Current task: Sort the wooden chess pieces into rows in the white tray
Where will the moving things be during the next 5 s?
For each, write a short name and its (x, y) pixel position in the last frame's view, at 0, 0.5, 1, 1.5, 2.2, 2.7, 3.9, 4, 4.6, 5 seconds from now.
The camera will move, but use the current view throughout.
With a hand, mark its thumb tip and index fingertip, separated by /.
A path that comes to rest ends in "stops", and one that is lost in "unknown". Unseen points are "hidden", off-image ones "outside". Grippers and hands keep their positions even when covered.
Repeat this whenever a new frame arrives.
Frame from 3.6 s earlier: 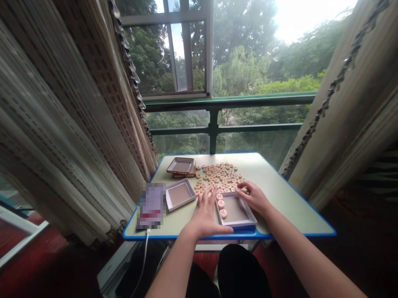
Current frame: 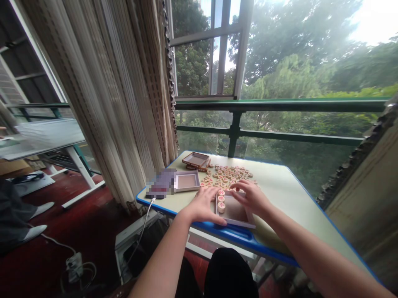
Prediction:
right hand: (232, 190)/(230, 190) (255, 185)/(252, 185) (253, 178)/(247, 177) (236, 168)/(233, 166) (232, 172)/(231, 173) (231, 172)/(230, 170) (243, 166)/(242, 164) (243, 166)/(242, 163) (239, 168)/(237, 167) (237, 168)/(236, 169)

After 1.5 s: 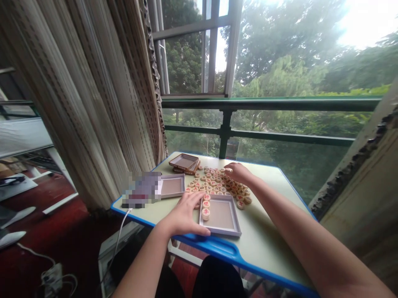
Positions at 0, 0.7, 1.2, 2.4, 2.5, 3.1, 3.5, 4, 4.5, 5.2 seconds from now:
left hand: (207, 235)/(206, 192) (209, 236)/(206, 193) (209, 235)/(206, 193) (207, 234)/(206, 194) (207, 234)/(206, 194) (207, 233)/(205, 194) (207, 233)/(205, 194) (209, 229)/(205, 192) (208, 228)/(203, 191) (203, 207)/(194, 186)
right hand: (226, 171)/(224, 169) (222, 175)/(221, 176) (221, 175)/(221, 173) (234, 168)/(234, 165) (234, 168)/(233, 165) (229, 170)/(228, 169) (227, 171)/(227, 171) (219, 171)/(216, 170) (199, 183)/(196, 185) (210, 175)/(203, 176)

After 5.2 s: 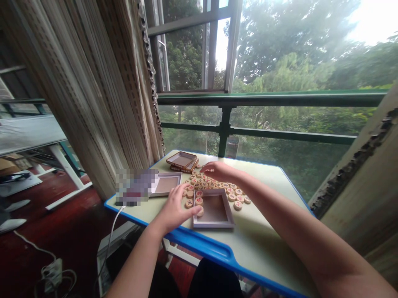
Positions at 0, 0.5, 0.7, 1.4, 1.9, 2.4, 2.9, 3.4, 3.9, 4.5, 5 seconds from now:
round wooden chess piece with red character: hidden hidden (189, 185) (186, 179) (217, 203) (220, 212) (213, 216) (203, 217) (199, 217) stops
left hand: (197, 206)/(190, 184) (178, 195)/(183, 189) (180, 195)/(186, 189) (181, 197)/(187, 195) (191, 205)/(191, 199) (190, 202)/(191, 199) (190, 204)/(192, 201) (190, 202)/(191, 201) (190, 202)/(191, 201) (193, 209)/(199, 208) (191, 208)/(198, 201)
right hand: (206, 173)/(200, 174) (191, 188)/(187, 189) (194, 184)/(189, 187) (184, 181)/(186, 180) (216, 206)/(217, 206) (223, 215)/(221, 217) (217, 214)/(215, 212) (208, 215)/(207, 213) (205, 215)/(208, 214) (202, 210)/(200, 205) (205, 207)/(204, 205)

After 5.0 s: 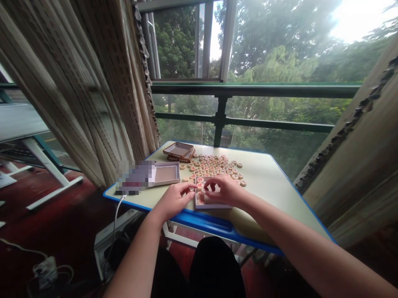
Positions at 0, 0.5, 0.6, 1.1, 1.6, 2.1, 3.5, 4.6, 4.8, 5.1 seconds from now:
left hand: (194, 193)/(199, 186) (191, 190)/(194, 181) (191, 189)/(194, 182) (191, 188)/(194, 181) (191, 188)/(195, 182) (192, 190)/(197, 184) (198, 161)/(206, 161) (190, 158)/(197, 157) (190, 158)/(196, 157) (192, 166)/(194, 168)
right hand: (206, 192)/(205, 190) (208, 187)/(206, 184) (207, 185)/(206, 182) (208, 180)/(208, 179) (201, 193)/(201, 191) (209, 183)/(206, 183) (236, 165)/(231, 164) (207, 158)/(204, 159) (207, 158)/(203, 159) (205, 166)/(200, 168)

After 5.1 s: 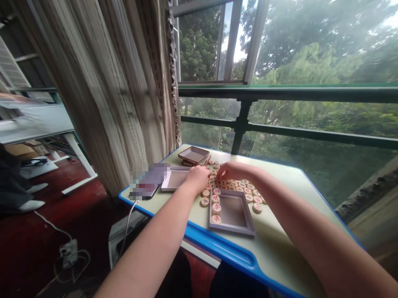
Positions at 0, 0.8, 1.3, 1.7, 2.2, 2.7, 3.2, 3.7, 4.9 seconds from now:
left hand: (207, 176)/(209, 178) (213, 179)/(213, 180) (215, 179)/(218, 178) (209, 175)/(215, 171) (207, 177)/(215, 176) (208, 177)/(215, 178) (209, 177)/(215, 178) (208, 177)/(214, 179) (217, 172)/(218, 167)
right hand: (222, 177)/(216, 178) (248, 181)/(241, 172) (254, 182)/(248, 176) (248, 163)/(241, 162) (246, 167)/(241, 166) (243, 167)/(236, 166) (224, 171)/(222, 170) (223, 169)/(220, 168) (220, 168)/(219, 167)

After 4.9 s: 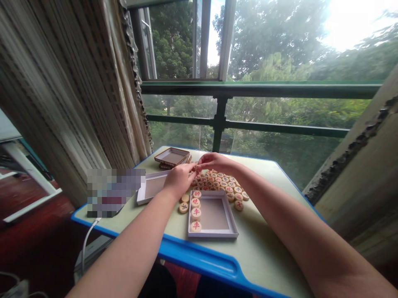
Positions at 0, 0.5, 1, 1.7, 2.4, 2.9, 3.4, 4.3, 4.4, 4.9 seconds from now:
round wooden chess piece with red character: (197, 167) (197, 167) (200, 165) (198, 218) (197, 221) (196, 225) stops
round wooden chess piece: hidden hidden hidden hidden hidden hidden hidden hidden (239, 182) (233, 176)
left hand: (197, 172)/(198, 166) (197, 171)/(197, 165) (197, 171)/(198, 164) (190, 168)/(195, 167) (189, 169)/(194, 167) (192, 173)/(196, 171) (190, 176)/(203, 174) (206, 177)/(211, 180) (206, 177)/(211, 180) (204, 178)/(207, 179)
right hand: (198, 168)/(198, 167) (204, 169)/(198, 165) (201, 168)/(199, 164) (199, 227)/(193, 218) (198, 231)/(192, 225) (208, 201)/(203, 198) (237, 181)/(237, 184) (245, 184)/(240, 182) (241, 181)/(238, 182) (231, 177)/(233, 177)

